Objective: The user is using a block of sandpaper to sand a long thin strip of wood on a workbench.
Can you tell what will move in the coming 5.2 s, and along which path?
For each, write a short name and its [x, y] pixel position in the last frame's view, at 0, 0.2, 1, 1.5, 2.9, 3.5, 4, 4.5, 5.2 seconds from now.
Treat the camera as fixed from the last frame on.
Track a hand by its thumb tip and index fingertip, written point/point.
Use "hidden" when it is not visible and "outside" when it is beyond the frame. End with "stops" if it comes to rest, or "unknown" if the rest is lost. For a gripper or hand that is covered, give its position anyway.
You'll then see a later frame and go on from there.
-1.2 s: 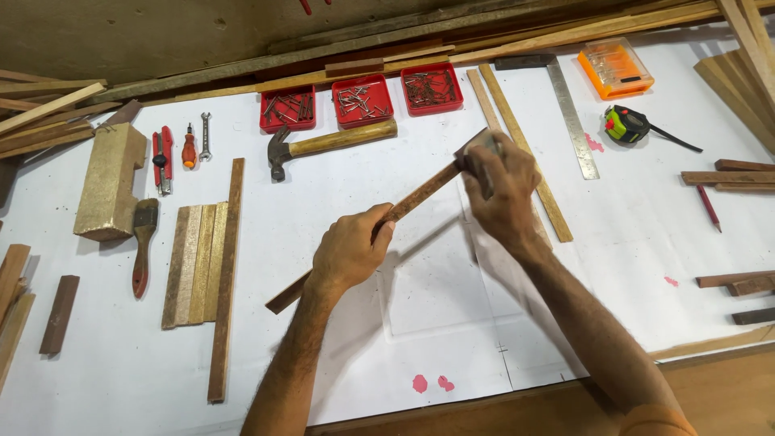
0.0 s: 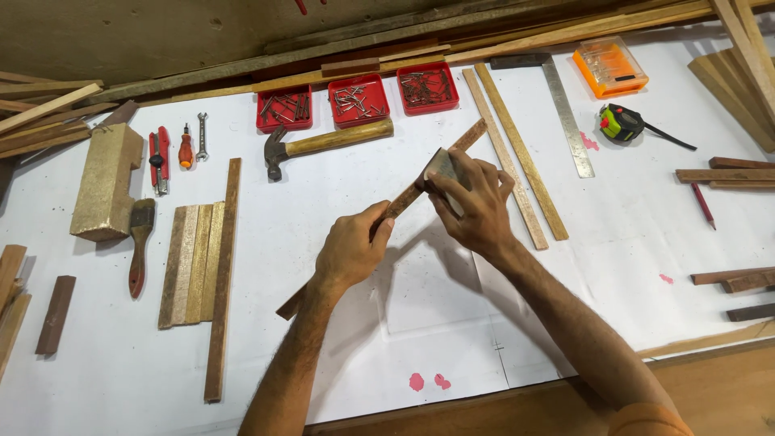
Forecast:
long thin brown wood strip: [383, 218] [377, 227] [369, 231] [375, 218] [282, 265] [275, 270] [277, 268] [299, 252] [311, 246]
sandpaper block: [442, 176] [474, 157] [459, 166] [452, 170] [342, 172] [312, 215] [347, 164] [327, 208] [404, 148]
left hand: [391, 222]/[390, 210] [392, 224]/[390, 213] [390, 226]/[385, 209] [383, 221]/[379, 205] [295, 259]/[290, 242] [285, 265]/[279, 249] [284, 269]/[279, 254] [304, 253]/[307, 243] [310, 256]/[313, 239]
right hand: [432, 202]/[430, 182] [463, 176]/[467, 158] [447, 188]/[451, 168] [442, 193]/[444, 169] [339, 195]/[335, 173] [311, 235]/[304, 219] [344, 182]/[342, 169] [330, 231]/[319, 214] [395, 165]/[394, 144]

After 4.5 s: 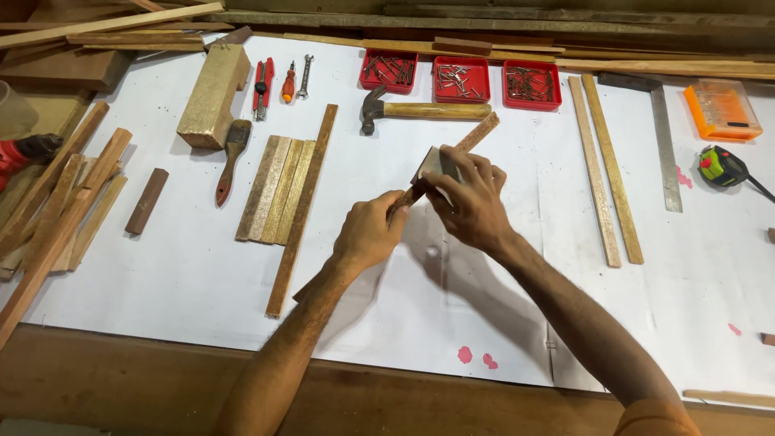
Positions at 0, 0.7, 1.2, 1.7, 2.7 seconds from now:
long thin brown wood strip: [397, 207] [408, 205] [436, 177] [472, 168] [440, 167]
sandpaper block: [435, 173] [520, 136] [460, 172] [503, 153] [467, 146]
left hand: [404, 209]/[405, 201] [407, 213]/[409, 199] [431, 183]/[443, 170] [468, 173]/[479, 159] [427, 165]/[447, 157]
right hand: [429, 196]/[427, 177] [504, 151]/[512, 129] [449, 196]/[452, 172] [487, 168]/[497, 142] [452, 164]/[456, 141]

